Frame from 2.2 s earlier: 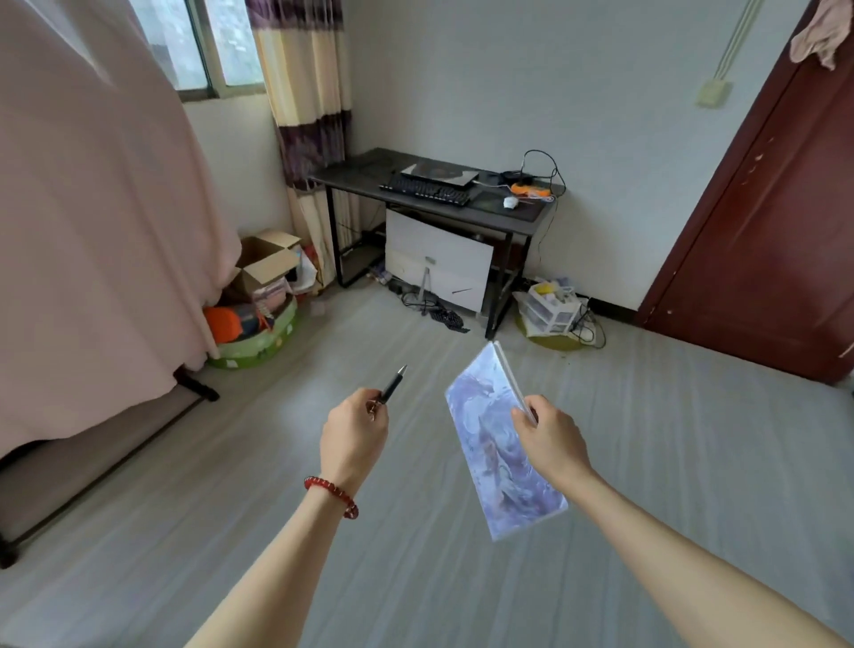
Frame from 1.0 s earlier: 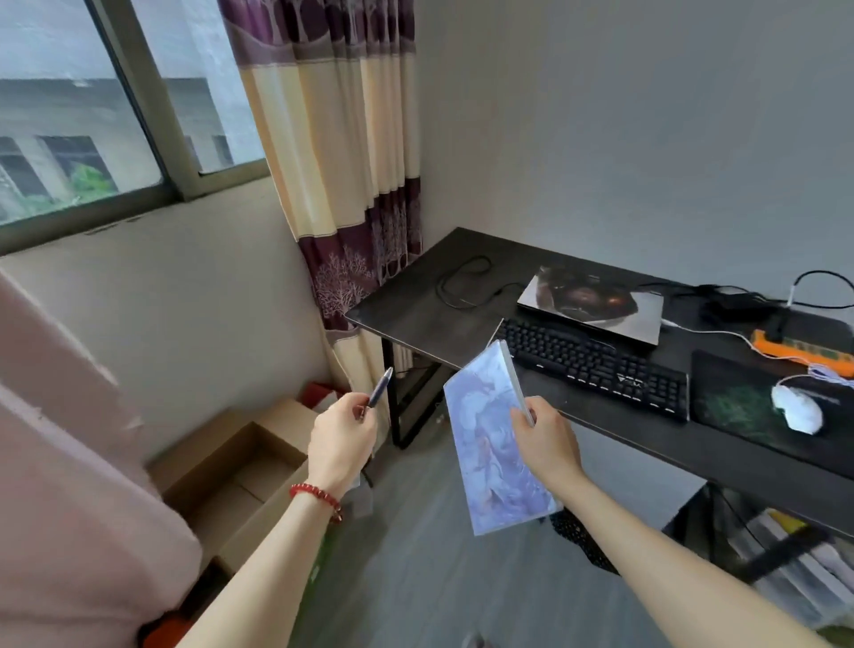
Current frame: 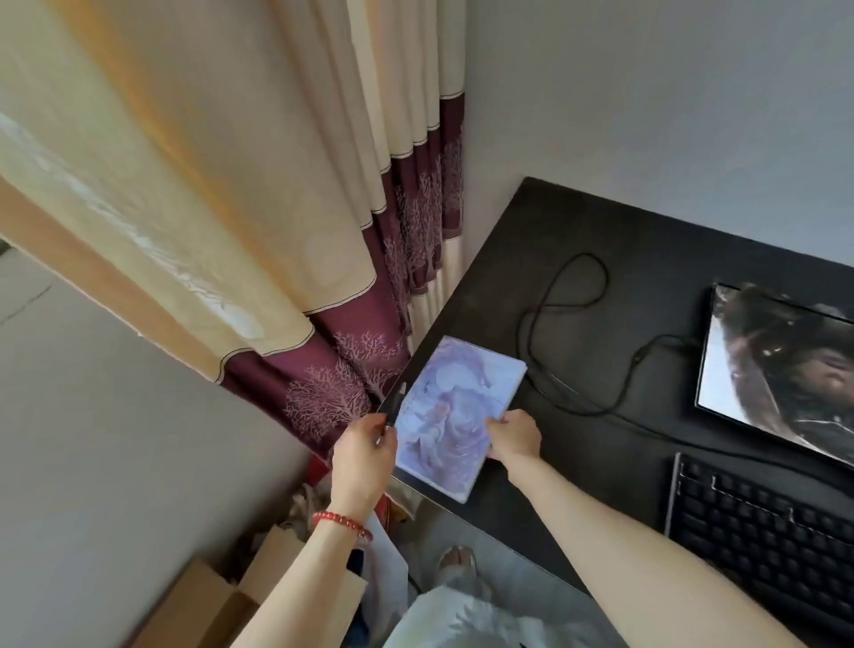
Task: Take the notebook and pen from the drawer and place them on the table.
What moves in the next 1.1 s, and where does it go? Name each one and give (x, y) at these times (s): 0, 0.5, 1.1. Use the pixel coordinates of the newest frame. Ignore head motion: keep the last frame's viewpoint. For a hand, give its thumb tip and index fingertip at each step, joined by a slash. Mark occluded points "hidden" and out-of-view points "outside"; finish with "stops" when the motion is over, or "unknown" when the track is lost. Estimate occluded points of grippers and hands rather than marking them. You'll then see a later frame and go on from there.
black pen: (392, 413) (494, 412) (502, 457)
left hand: (385, 427)/(386, 424) (485, 431)/(486, 431) (465, 442)/(454, 399)
right hand: (490, 421)/(491, 425) (503, 397)/(499, 402) (525, 409)/(525, 414)

